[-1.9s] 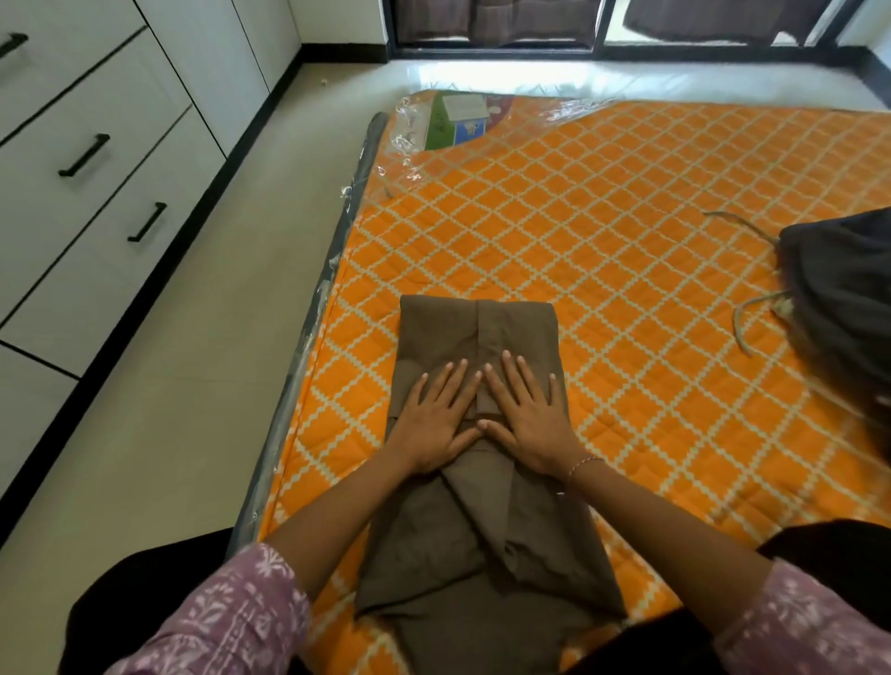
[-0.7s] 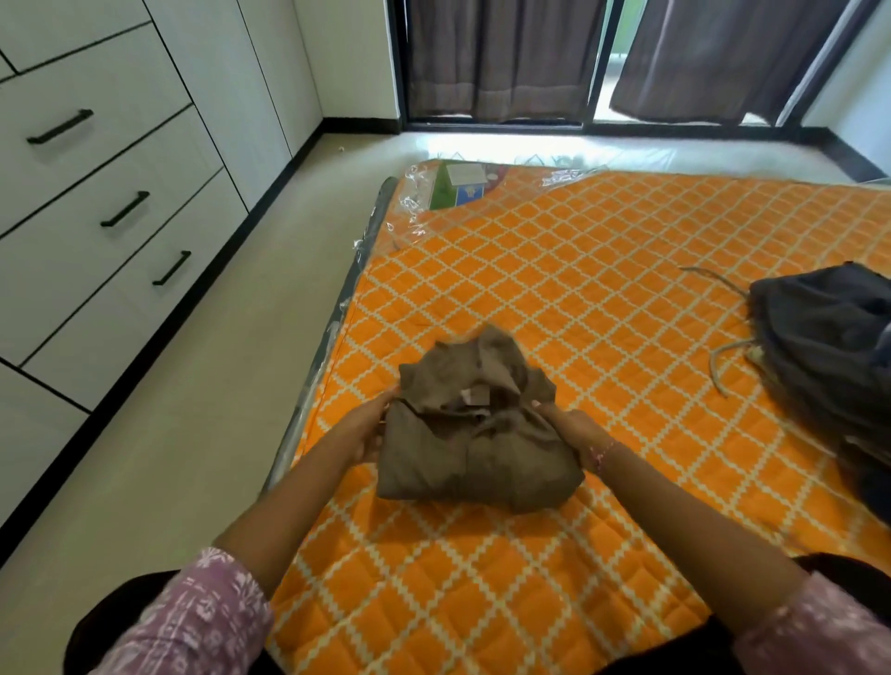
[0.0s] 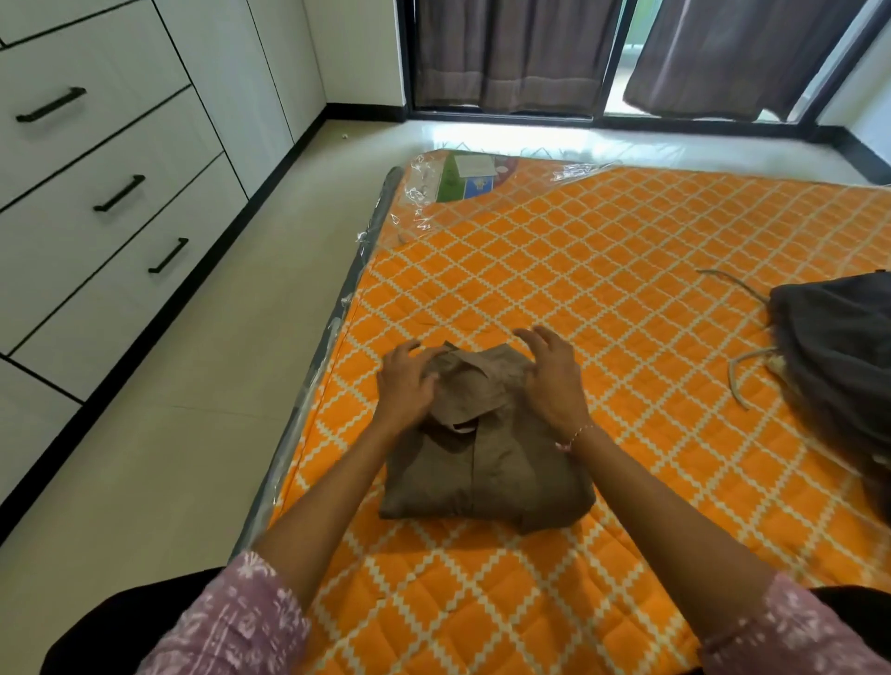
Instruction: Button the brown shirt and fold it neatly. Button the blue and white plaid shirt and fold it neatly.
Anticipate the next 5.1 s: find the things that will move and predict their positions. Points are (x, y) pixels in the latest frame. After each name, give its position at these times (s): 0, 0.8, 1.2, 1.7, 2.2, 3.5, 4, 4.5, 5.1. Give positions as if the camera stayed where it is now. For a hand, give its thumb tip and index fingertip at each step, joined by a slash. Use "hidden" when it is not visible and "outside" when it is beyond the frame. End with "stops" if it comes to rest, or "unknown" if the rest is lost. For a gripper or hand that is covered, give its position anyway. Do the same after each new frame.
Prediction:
brown shirt: (484, 443) (486, 439) (482, 439) (482, 436) (486, 443) (461, 182) (463, 171) stops
left hand: (435, 369)/(442, 342) (461, 344)/(450, 345) (436, 317)/(438, 308) (460, 382)/(439, 351) (436, 462)/(420, 451) (410, 209)/(410, 203) (419, 214)/(407, 194) (574, 280)/(567, 247) outside
right hand: (527, 362)/(510, 327) (509, 341)/(507, 346) (485, 344)/(485, 330) (511, 409)/(534, 375) (541, 463)/(538, 467) (495, 201)/(502, 182) (526, 199)/(541, 183) (640, 290)/(652, 257) outside

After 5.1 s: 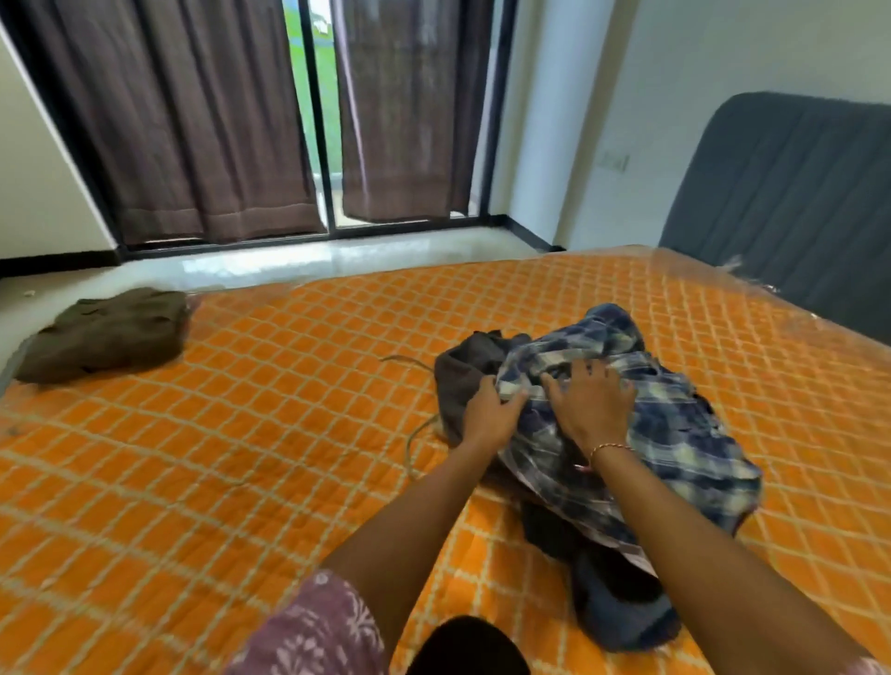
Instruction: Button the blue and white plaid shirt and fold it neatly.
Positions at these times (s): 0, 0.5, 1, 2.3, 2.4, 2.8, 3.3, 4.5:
blue and white plaid shirt: (633, 431) (620, 423) (346, 464) outside outside outside outside outside
left hand: (524, 389)/(507, 388) (461, 347)/(477, 360) (265, 289)/(280, 310) outside outside outside outside outside
right hand: (552, 376)/(578, 370) (497, 340)/(491, 346) (345, 420)/(371, 351) outside outside outside outside outside

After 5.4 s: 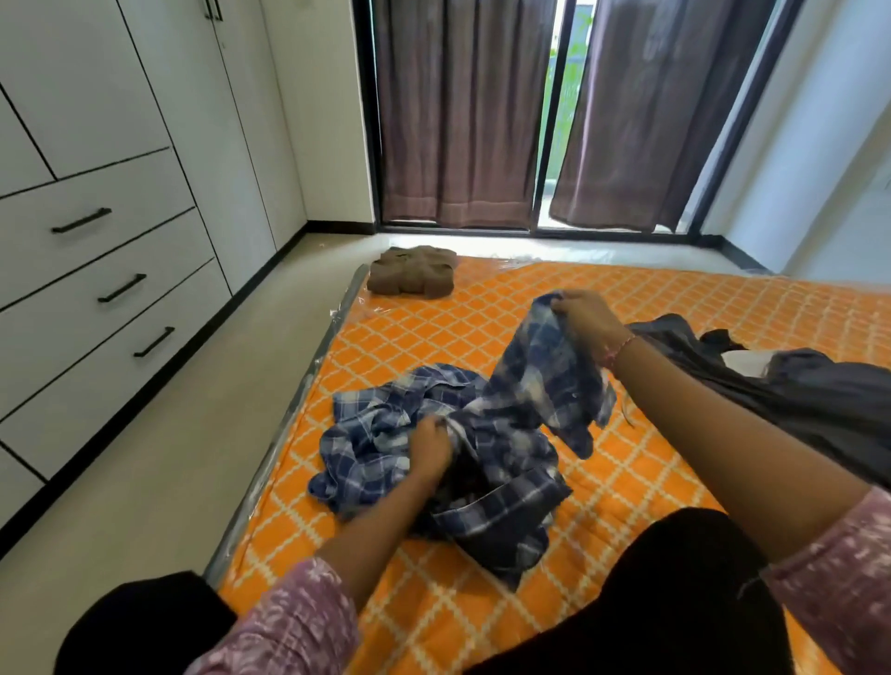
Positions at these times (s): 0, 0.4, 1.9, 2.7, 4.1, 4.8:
blue and white plaid shirt: (466, 445) (457, 455) (458, 257) (450, 334) (440, 500) (437, 516)
left hand: (440, 426)/(456, 435) (418, 395)/(426, 405) outside/(362, 5) (390, 151)/(391, 159) (424, 542)/(406, 524) (405, 452)/(405, 454)
right hand: (551, 310)/(545, 314) (474, 537)/(469, 500) outside (515, 185)/(534, 173) (460, 523)/(464, 512) (431, 453)/(435, 461)

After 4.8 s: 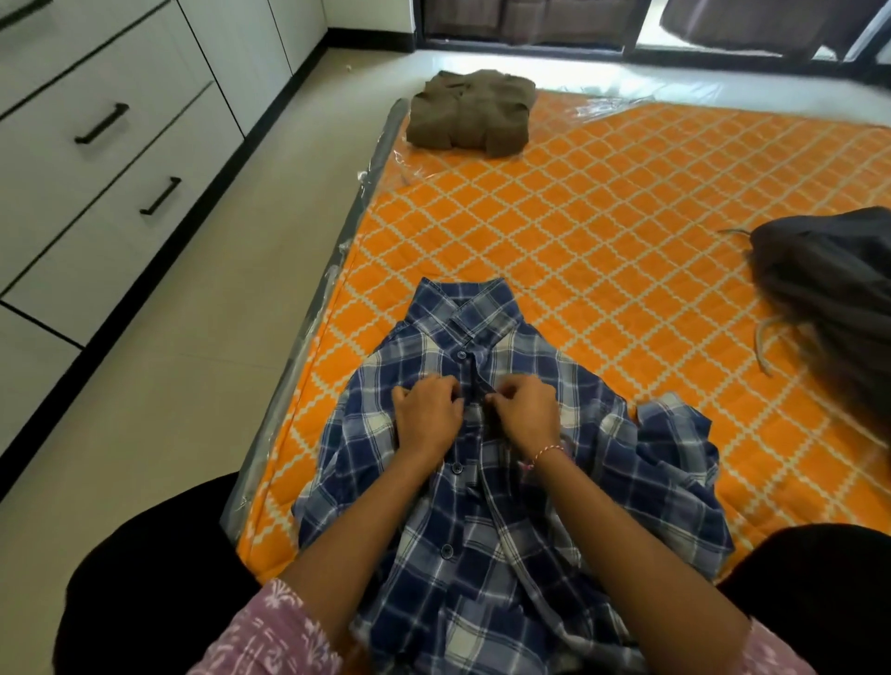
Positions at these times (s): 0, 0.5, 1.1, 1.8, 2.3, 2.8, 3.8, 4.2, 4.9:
blue and white plaid shirt: (494, 473) (491, 478) (489, 489) (493, 495) (495, 504) (490, 504) (492, 502) (488, 517) (487, 525)
left hand: (456, 390)/(456, 391) (453, 409)/(462, 412) (472, 399)/(476, 398) (475, 409)/(476, 407) (485, 395)/(483, 410) (465, 383)/(465, 388) (456, 457)/(464, 468) (469, 456)/(475, 463) (462, 460)/(468, 471)
right hand: (490, 393)/(494, 404) (494, 390)/(494, 396) (490, 400)/(489, 405) (488, 417)/(484, 418) (488, 398)/(484, 404) (490, 378)/(490, 378) (509, 451)/(510, 454) (492, 461)/(492, 469) (487, 458)/(493, 475)

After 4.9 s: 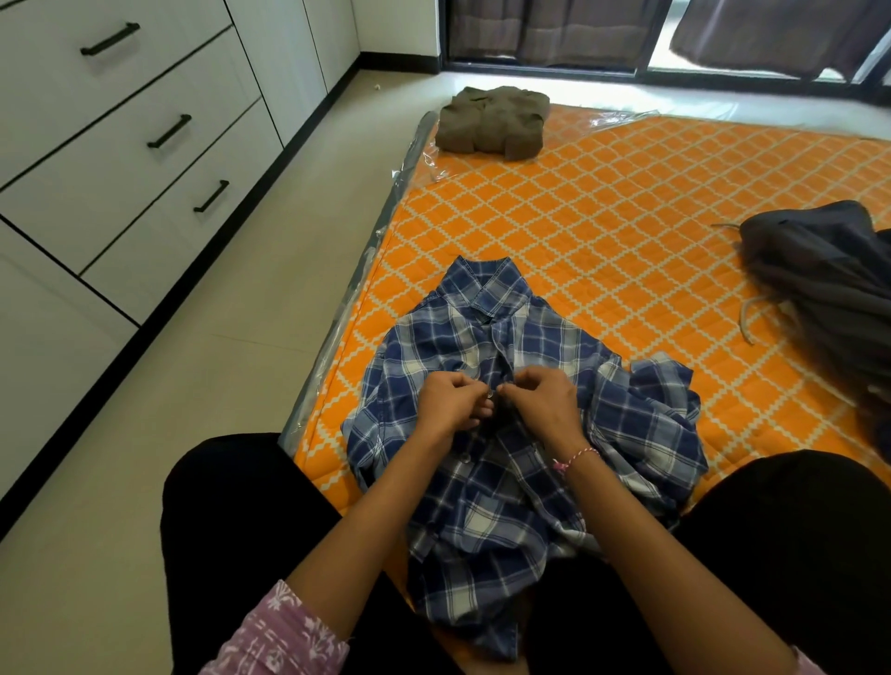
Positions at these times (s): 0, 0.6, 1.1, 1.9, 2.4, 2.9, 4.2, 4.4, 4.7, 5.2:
left hand: (482, 388)/(487, 393) (483, 390)/(489, 394) (494, 366)/(495, 382) (489, 395)/(492, 389) (471, 427)/(468, 428) (493, 430)/(498, 432) (508, 379)/(509, 397) (501, 369)/(505, 385) (509, 363)/(506, 375) (505, 353)/(496, 354)
right hand: (502, 388)/(507, 398) (499, 397)/(494, 402) (499, 380)/(498, 390) (510, 353)/(510, 353) (489, 424)/(503, 416) (511, 433)/(516, 446) (511, 387)/(514, 398) (515, 381)/(512, 388) (517, 369)/(514, 374) (514, 345)/(509, 348)

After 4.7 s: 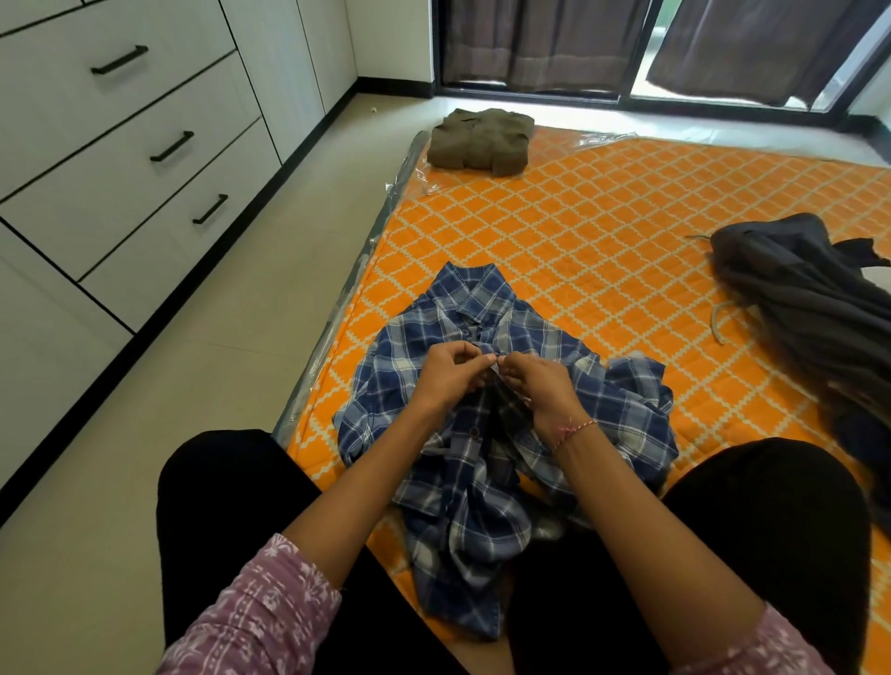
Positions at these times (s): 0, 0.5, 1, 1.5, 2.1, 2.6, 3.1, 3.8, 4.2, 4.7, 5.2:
left hand: (492, 355)/(488, 365) (487, 345)/(479, 346) (471, 392)/(480, 407) (457, 405)/(461, 408) (460, 349)/(455, 354) (470, 357)/(473, 360) (482, 367)/(487, 363) (494, 345)/(498, 357) (491, 333)/(494, 350) (449, 311)/(456, 315) (448, 341)/(461, 343)
right hand: (499, 360)/(496, 364) (496, 338)/(492, 341) (525, 374)/(514, 378) (514, 401)/(518, 410) (510, 366)/(516, 376) (507, 354)/(511, 364) (500, 367)/(493, 375) (496, 344)/(501, 355) (501, 331)/(504, 339) (606, 435)/(610, 432) (482, 396)/(503, 376)

